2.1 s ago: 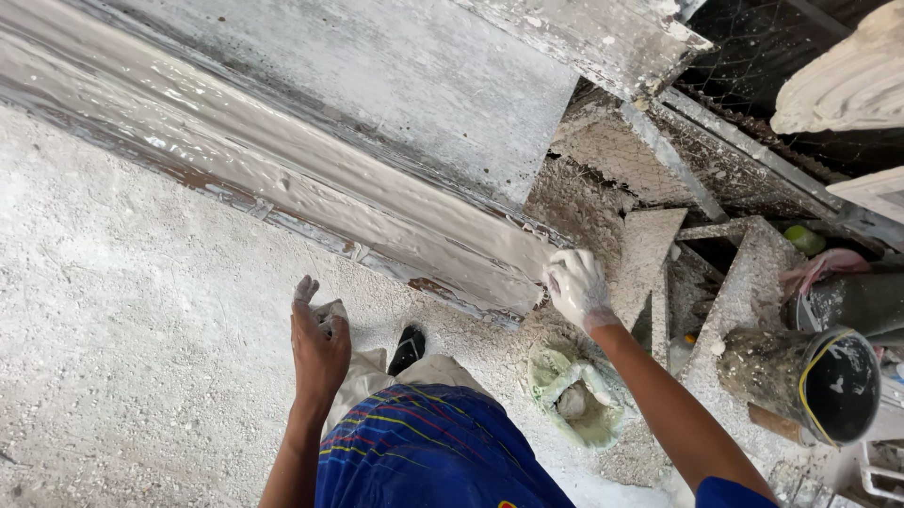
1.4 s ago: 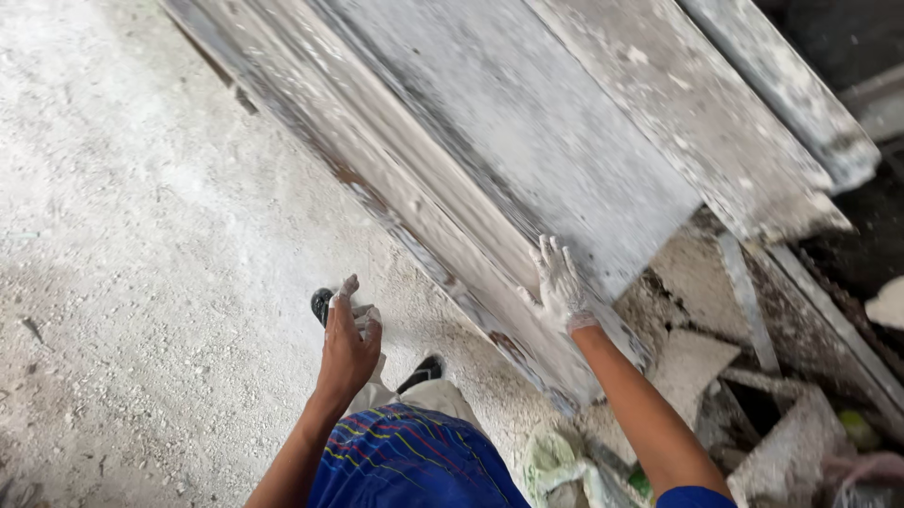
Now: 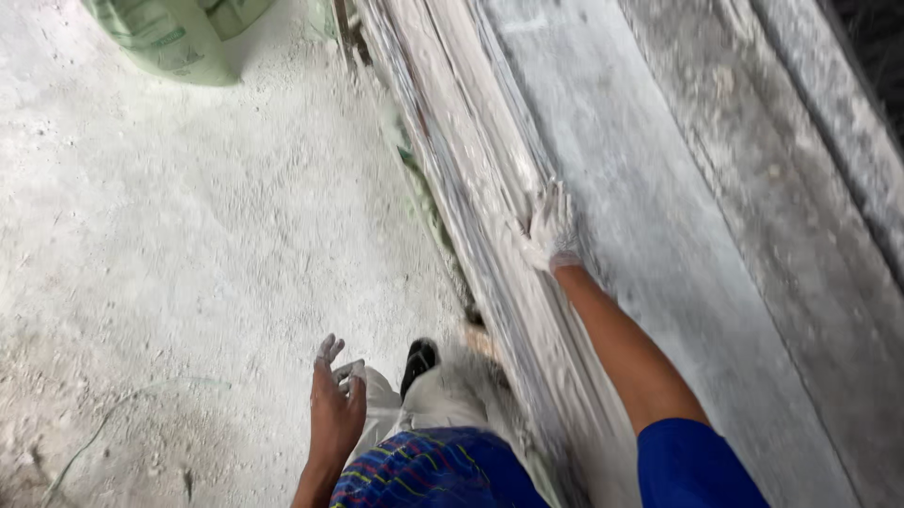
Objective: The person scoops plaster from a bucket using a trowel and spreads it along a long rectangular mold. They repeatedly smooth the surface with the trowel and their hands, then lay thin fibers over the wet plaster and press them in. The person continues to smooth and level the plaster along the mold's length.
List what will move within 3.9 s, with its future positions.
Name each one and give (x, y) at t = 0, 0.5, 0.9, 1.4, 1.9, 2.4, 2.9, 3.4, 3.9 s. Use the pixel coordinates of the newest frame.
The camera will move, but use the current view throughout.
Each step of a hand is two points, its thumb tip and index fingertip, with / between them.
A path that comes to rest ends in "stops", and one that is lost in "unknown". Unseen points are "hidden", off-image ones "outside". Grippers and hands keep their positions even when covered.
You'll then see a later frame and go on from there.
left hand: (355, 377)/(329, 342) (356, 140)/(342, 117) (342, 74)/(326, 49) (344, 76)/(332, 53) (354, 75)/(340, 58) (359, 76)/(348, 53) (361, 67)/(349, 40) (367, 220)/(351, 191) (389, 463)/(368, 423)
right hand: (513, 222)/(544, 184) (460, 28)/outside outside outside outside outside (433, 31)/(449, 5) (458, 215)/(466, 186) (504, 431)/(511, 389)

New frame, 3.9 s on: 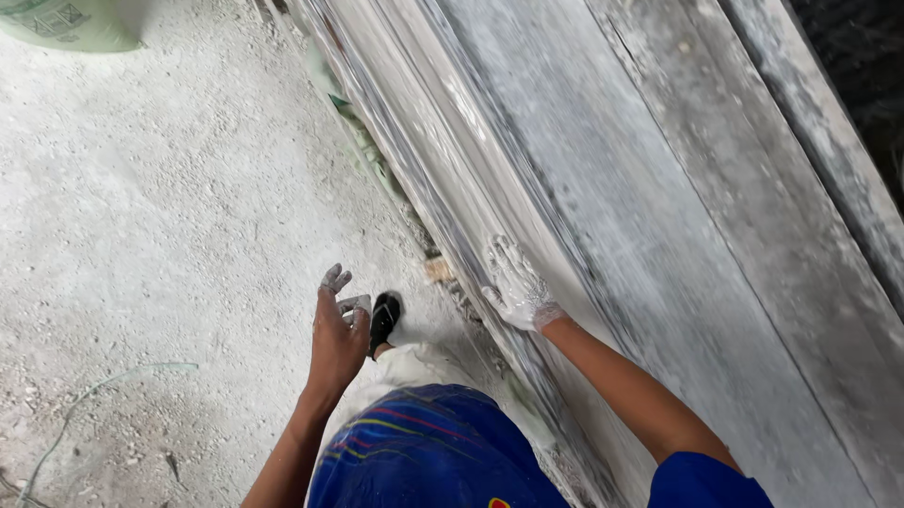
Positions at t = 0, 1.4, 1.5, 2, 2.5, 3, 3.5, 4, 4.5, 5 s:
left hand: (363, 308)/(335, 270) outside outside outside outside outside outside outside outside outside
right hand: (487, 285)/(491, 241) outside outside outside outside outside outside outside outside outside

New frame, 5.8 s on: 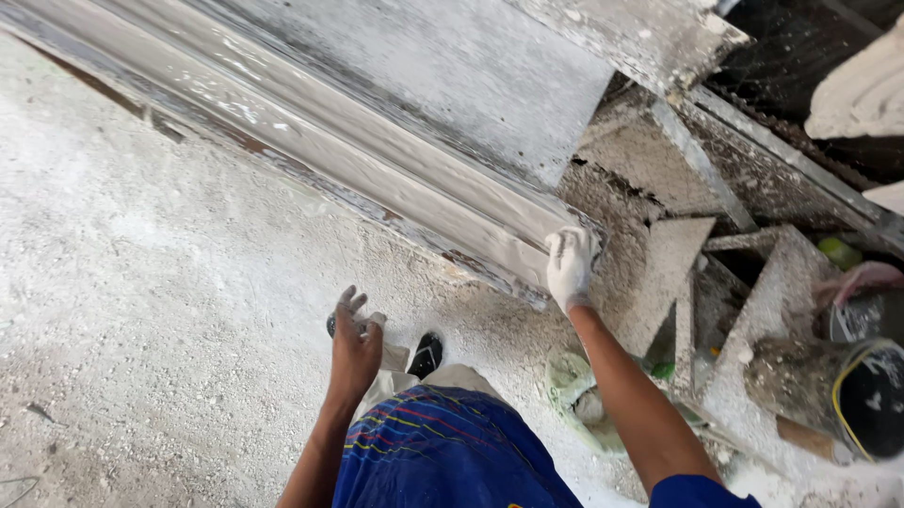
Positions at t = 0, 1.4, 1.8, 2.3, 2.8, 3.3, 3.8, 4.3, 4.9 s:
long plaster-filled cornice mold: (318, 134) (187, 113) (165, 101) (113, 66) (103, 55) (91, 52) (72, 52) (83, 48) (92, 51)
left hand: (377, 317)/(352, 288) (319, 216)/(331, 220) (318, 213)/(332, 222) (331, 227)/(340, 236) (343, 234)/(344, 242) (360, 242)/(356, 248) (346, 222)/(351, 219) (350, 223)/(354, 221) (363, 230)/(371, 238)
right hand: (551, 239)/(560, 229) (465, 184)/(471, 170) (469, 185)/(471, 187) (444, 170)/(452, 170) (431, 141)/(446, 155) (425, 146)/(438, 157) (428, 149)/(438, 152) (433, 152)/(440, 149) (433, 140)/(446, 145)

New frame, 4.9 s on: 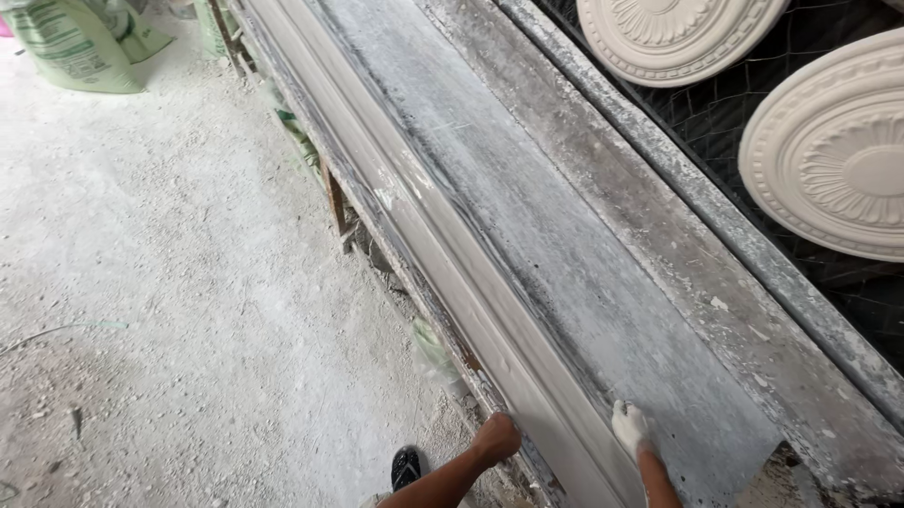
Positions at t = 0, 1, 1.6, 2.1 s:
long plaster-filled cornice mold: (441, 247) (419, 187) stops
left hand: (513, 430)/(516, 443) (334, 321)/(333, 323) (236, 268)/(240, 273) (187, 134)/(190, 141)
right hand: (619, 388)/(624, 394) (484, 279)/(488, 274) (375, 143)/(382, 147) (382, 130)/(392, 134)

